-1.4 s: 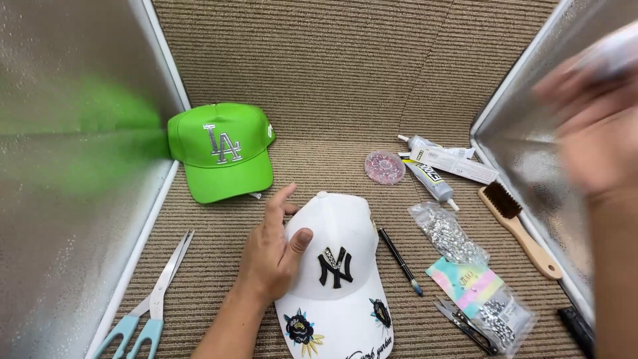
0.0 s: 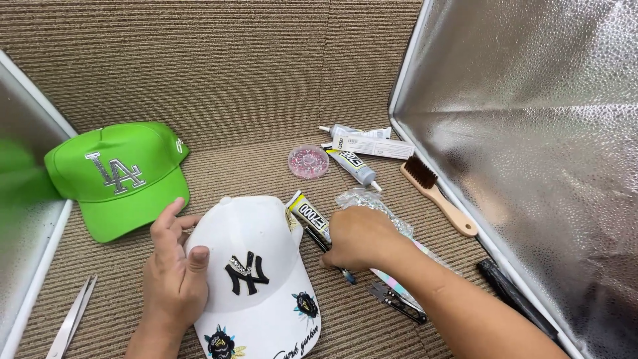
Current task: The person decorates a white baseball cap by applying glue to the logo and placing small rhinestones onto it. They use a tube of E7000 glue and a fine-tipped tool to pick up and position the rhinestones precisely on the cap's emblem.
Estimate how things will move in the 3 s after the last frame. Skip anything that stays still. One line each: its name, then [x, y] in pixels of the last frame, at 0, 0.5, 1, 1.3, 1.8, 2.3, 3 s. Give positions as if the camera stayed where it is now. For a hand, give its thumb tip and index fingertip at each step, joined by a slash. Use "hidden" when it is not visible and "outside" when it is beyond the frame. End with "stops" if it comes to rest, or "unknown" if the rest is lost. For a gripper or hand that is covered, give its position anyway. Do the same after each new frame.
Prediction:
black rhinestone picker pen with blue tip: [326, 250] [391, 245] [452, 224] [456, 219] [455, 220] [441, 233] [448, 225]
left hand: [198, 250]/[177, 202] [192, 256]/[170, 205] [357, 319]/[354, 315] [406, 280]/[402, 248] [386, 272]/[394, 246] [395, 280]/[391, 236] [393, 250]/[381, 190]
right hand: [322, 262]/[346, 244] [381, 241]/[385, 248] [423, 234]/[425, 230] [423, 228]/[421, 227] [419, 234]/[421, 234] [408, 249]/[414, 254] [416, 233]/[429, 240]

